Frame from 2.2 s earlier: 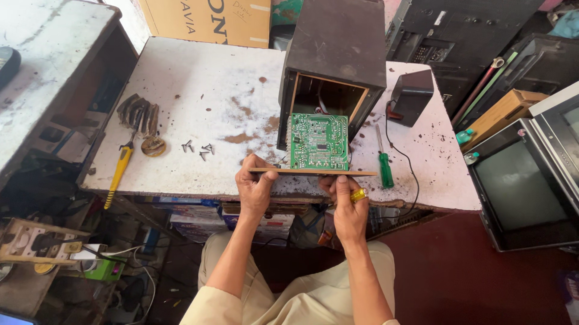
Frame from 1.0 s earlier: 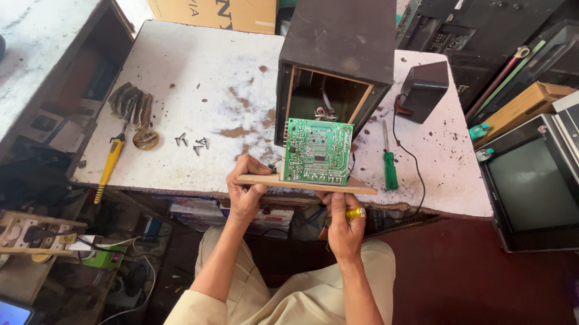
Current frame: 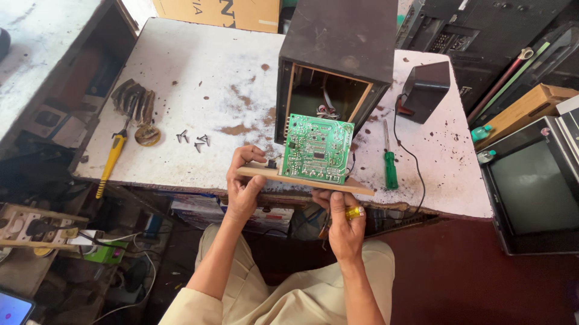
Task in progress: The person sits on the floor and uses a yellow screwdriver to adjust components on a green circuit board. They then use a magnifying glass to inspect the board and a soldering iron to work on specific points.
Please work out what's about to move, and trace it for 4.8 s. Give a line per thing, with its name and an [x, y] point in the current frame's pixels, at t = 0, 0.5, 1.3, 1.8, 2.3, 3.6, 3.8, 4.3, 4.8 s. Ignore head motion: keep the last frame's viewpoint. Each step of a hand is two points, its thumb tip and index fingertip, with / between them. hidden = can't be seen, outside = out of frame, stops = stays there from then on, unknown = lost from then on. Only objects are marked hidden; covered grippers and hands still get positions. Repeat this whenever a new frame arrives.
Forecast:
green circuit board on wooden panel: [316, 154] [318, 148] [319, 156] [339, 143] [345, 141] [338, 134] [349, 128] [345, 127] [323, 146]
yellow screwdriver: [354, 212] [367, 217] [371, 226] [392, 201] [394, 197] [394, 191] [397, 189] [403, 185] [377, 199]
black power plug with cord: [38, 229] [38, 229] [38, 229] [33, 227] [28, 224] [87, 249] [110, 263] [150, 266] hidden
left hand: [260, 179]/[262, 163] [263, 172]/[255, 148] [270, 178]/[261, 154] [211, 210]/[208, 211] [46, 204]/[64, 198] [65, 250]/[86, 237] [97, 259]/[117, 243] [166, 248]/[169, 253] [227, 208]/[208, 189]
right hand: [339, 194]/[322, 195] [353, 198]/[337, 205] [350, 201]/[368, 192] [365, 182]/[378, 184] [361, 173]/[373, 175] [368, 175]/[378, 177] [383, 170]/[383, 175] [373, 170]/[384, 167] [352, 185]/[370, 177]

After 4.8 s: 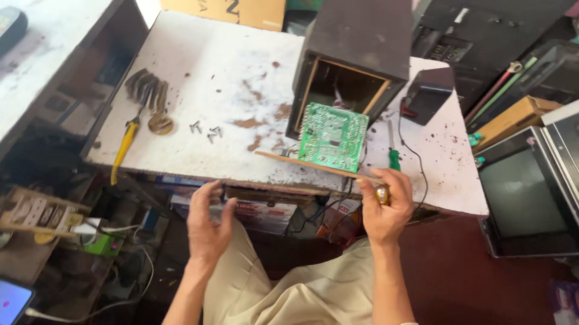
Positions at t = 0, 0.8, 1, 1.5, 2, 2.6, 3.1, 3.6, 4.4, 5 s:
yellow screwdriver: [383, 193] [382, 187] [379, 188] [378, 185] [387, 195] [380, 200] [384, 192] [381, 255] [410, 177] hidden
left hand: [234, 200]/[217, 181] [288, 162]/[263, 145] [286, 162]/[260, 146] [287, 163]/[261, 148] [295, 170]/[251, 139] [289, 169]/[258, 146] [295, 165]/[253, 139] [234, 187]/[230, 183] [188, 233]/[186, 233] [261, 234]/[255, 234]
right hand: [359, 179]/[376, 173] [356, 175]/[369, 171] [354, 176]/[366, 172] [355, 172]/[367, 170] [365, 181]/[386, 169] [361, 185]/[378, 175] [368, 178]/[379, 170] [364, 239]/[366, 235] [403, 176]/[410, 174] [323, 195]/[331, 195]

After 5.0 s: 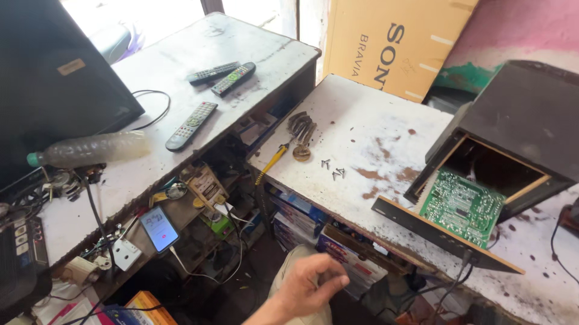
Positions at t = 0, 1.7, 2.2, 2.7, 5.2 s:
yellow screwdriver: hidden hidden hidden [270, 256] outside
green screwdriver: hidden hidden [229, 231] [265, 210] [544, 287]

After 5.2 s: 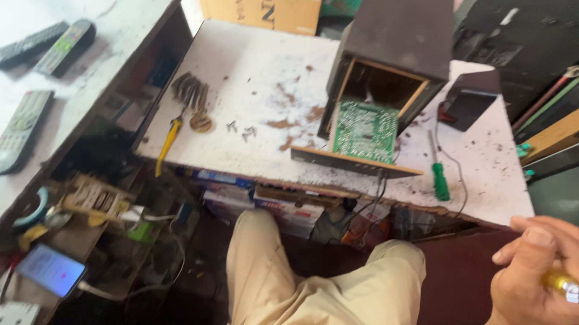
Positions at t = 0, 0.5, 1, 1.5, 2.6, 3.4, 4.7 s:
yellow screwdriver: [561, 284] [531, 280] [506, 275] [485, 272] [283, 173] [339, 187] [428, 248]
round flux tin: [201, 124] [201, 124] [205, 122] [244, 155] [259, 156] stops

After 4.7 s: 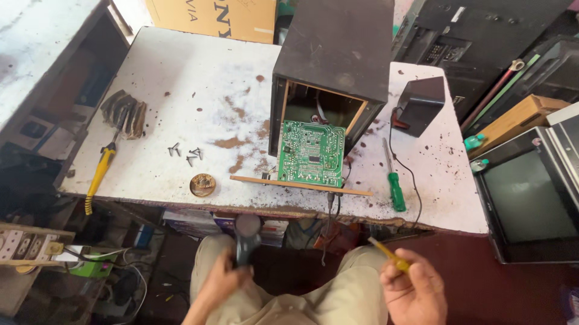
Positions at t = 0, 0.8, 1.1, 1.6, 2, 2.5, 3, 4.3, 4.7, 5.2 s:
yellow screwdriver: [392, 255] [424, 231] [415, 230] [403, 219] [399, 225] [388, 222] [388, 219] [396, 222] [398, 220] [407, 202]
black magnifying glass: [246, 237] [335, 198] [336, 206] [338, 223] [334, 224] [334, 224] [334, 224] [337, 224] stops
left hand: [253, 267]/[245, 256] [329, 238]/[313, 225] [328, 246]/[314, 229] [327, 262]/[314, 241] [325, 265]/[310, 243] [324, 263]/[310, 241] [323, 263]/[311, 241] [325, 262]/[314, 240] [325, 261]/[314, 238] [324, 258]/[314, 235]
right hand: [419, 269]/[401, 253] [438, 243]/[434, 232] [418, 237]/[420, 223] [396, 224]/[404, 210] [385, 222]/[393, 207] [370, 216]/[376, 206] [368, 210]/[372, 202] [375, 215]/[379, 205] [377, 213]/[380, 204] [409, 202]/[412, 193]

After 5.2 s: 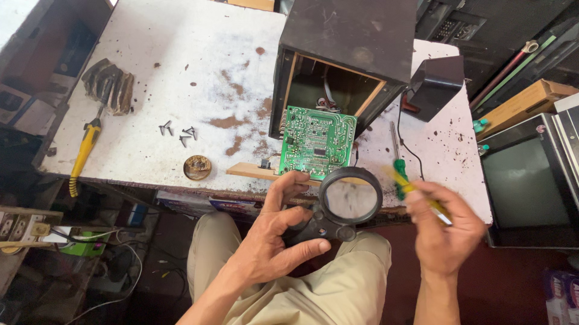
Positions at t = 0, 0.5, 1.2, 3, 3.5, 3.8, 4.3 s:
yellow screwdriver: [414, 192] [441, 183] hidden [434, 184] stops
black magnifying glass: [340, 210] [333, 191] [79, 273] [221, 236] [194, 240] [191, 235] [294, 212]
yellow soldering iron: [86, 148] [86, 148] [86, 148] hidden [262, 204] [270, 203] [470, 239]
left hand: [327, 250]/[316, 225] [318, 234]/[303, 208] [110, 294]/[112, 286] [228, 262]/[231, 262] [209, 261]/[212, 264] [204, 259]/[209, 260] [283, 256]/[267, 234]
right hand: [417, 193]/[421, 183] [437, 182]/[450, 181] [143, 179]/[113, 153] [371, 311]/[346, 295] [254, 188]/[253, 180] [264, 189]/[262, 181] [499, 241]/[468, 229]

